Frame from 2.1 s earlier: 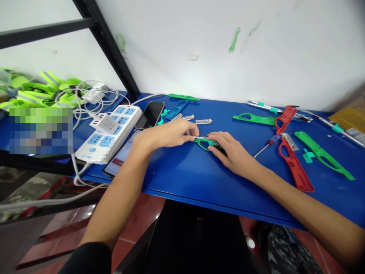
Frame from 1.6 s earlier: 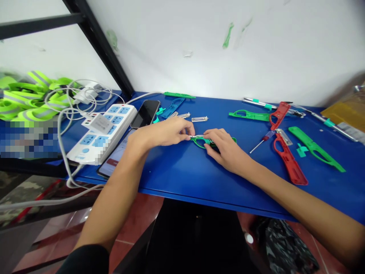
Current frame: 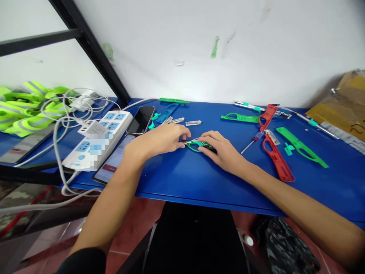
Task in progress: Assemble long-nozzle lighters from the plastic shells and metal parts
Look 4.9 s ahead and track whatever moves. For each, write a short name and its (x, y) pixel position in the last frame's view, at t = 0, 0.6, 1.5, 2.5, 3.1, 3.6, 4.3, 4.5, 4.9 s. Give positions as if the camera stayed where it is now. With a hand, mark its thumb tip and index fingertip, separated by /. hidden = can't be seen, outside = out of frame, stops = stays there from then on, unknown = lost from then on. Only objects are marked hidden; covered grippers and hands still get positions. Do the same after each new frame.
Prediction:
metal nozzle tube with teal collar: (187, 142) hidden hidden (149, 146) hidden hidden hidden hidden hidden
left hand: (185, 145)/(188, 142) (191, 145)/(192, 146) (191, 142)/(194, 145) (189, 140)/(190, 142) (191, 141)/(195, 142) (190, 140)/(198, 142) (189, 140)/(194, 143) (193, 143)/(195, 144) (195, 140)/(193, 142)

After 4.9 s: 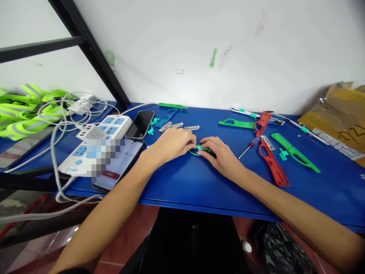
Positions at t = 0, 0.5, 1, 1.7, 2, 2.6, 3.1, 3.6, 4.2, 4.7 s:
clear lighter fuel tank: (192, 127) (192, 127) (192, 127) (192, 127) (192, 127) (192, 127) (200, 124) (204, 123) (207, 122) (213, 124)
left hand: (194, 145)/(192, 147) (188, 148)/(194, 152) (190, 144)/(192, 150) (199, 145)/(195, 146) (200, 145)/(196, 146) (194, 139)/(193, 138) (201, 125)/(201, 126) (205, 126)/(205, 124) (209, 122)/(211, 121) (216, 127)/(219, 130)
right hand: (198, 152)/(199, 152) (198, 152)/(196, 149) (198, 151)/(195, 149) (198, 151)/(198, 139) (198, 151)/(200, 126) (223, 134)/(218, 121) (283, 120)/(277, 118) (298, 133)/(300, 137) (235, 113)/(234, 116) (221, 120)/(220, 123)

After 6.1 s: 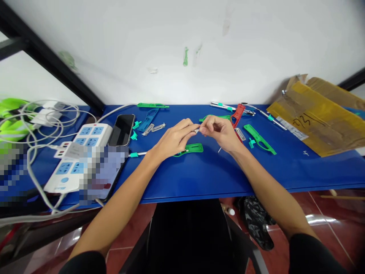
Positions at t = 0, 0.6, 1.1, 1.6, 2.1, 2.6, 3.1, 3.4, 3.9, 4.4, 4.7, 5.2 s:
clear lighter fuel tank: (196, 131) (196, 130) (194, 128) (195, 130) (194, 129) (192, 128) (190, 127) (189, 127) stops
left hand: (195, 134)/(204, 130) (192, 133)/(202, 125) (191, 132)/(200, 124) (193, 133)/(201, 127) (192, 132)/(198, 127) (191, 132)/(196, 126) (189, 130)/(194, 125) (189, 130)/(193, 125) (188, 129)/(192, 125) (188, 130)/(192, 126) (188, 130)/(192, 127) (187, 128)/(190, 123)
right hand: (200, 131)/(213, 134) (218, 126)/(212, 119) (278, 123)/(280, 120) (280, 119)/(275, 117) (279, 126)/(273, 120) (280, 134)/(272, 126) (290, 133)/(287, 127) (283, 132)/(281, 125) (290, 133)/(284, 127) (292, 136)/(284, 130) (292, 137)/(288, 131) (232, 131)/(224, 120)

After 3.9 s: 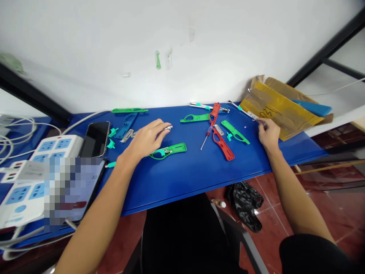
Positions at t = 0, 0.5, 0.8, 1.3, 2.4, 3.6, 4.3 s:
clear lighter fuel tank: (168, 128) (167, 129) (167, 129) (167, 127) (177, 127) (181, 135) (174, 143)
left hand: (168, 130)/(172, 126) (168, 131)/(172, 127) (168, 131)/(172, 128) (167, 130)/(170, 124) (176, 132)/(187, 126) (180, 136)/(186, 133) (165, 144)/(165, 144)
right hand: (258, 124)/(253, 120) (260, 127)/(254, 122) (260, 127)/(257, 123) (210, 128)/(201, 119) (179, 134)/(175, 131) (178, 143)/(173, 131) (176, 145)/(171, 143)

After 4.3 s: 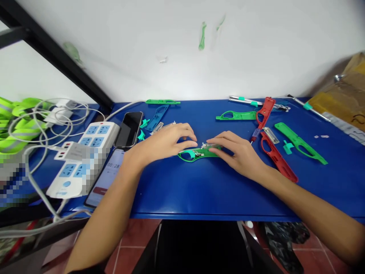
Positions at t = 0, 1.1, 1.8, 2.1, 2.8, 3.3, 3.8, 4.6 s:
left hand: (198, 144)/(197, 144) (198, 148)/(198, 150) (196, 149)/(197, 152) (196, 150)/(196, 152) (196, 150)/(196, 153) (196, 151)/(196, 155) (198, 152)/(197, 155) (117, 193)/(108, 167)
right hand: (212, 148)/(205, 144) (207, 151)/(205, 149) (208, 152)/(205, 149) (208, 152)/(204, 150) (208, 152)/(204, 149) stops

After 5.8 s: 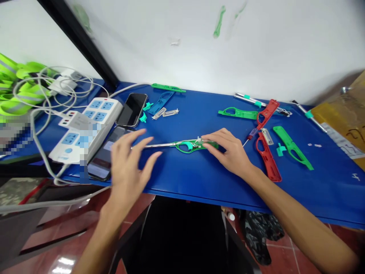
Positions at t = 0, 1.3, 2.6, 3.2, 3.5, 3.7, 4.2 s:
metal nozzle tube with teal collar: (159, 145) hidden (147, 143) (146, 146) stops
left hand: (157, 154)/(156, 138) (199, 138)/(198, 132) (183, 152)/(185, 143) (185, 153)/(186, 144) (186, 153)/(184, 146) (187, 155)/(185, 147) (189, 154)/(186, 146)
right hand: (204, 144)/(198, 141) (209, 142)/(203, 138) (210, 149)/(201, 145) (206, 152)/(197, 149) (205, 152)/(195, 149) (205, 152)/(191, 145) (204, 151)/(191, 146)

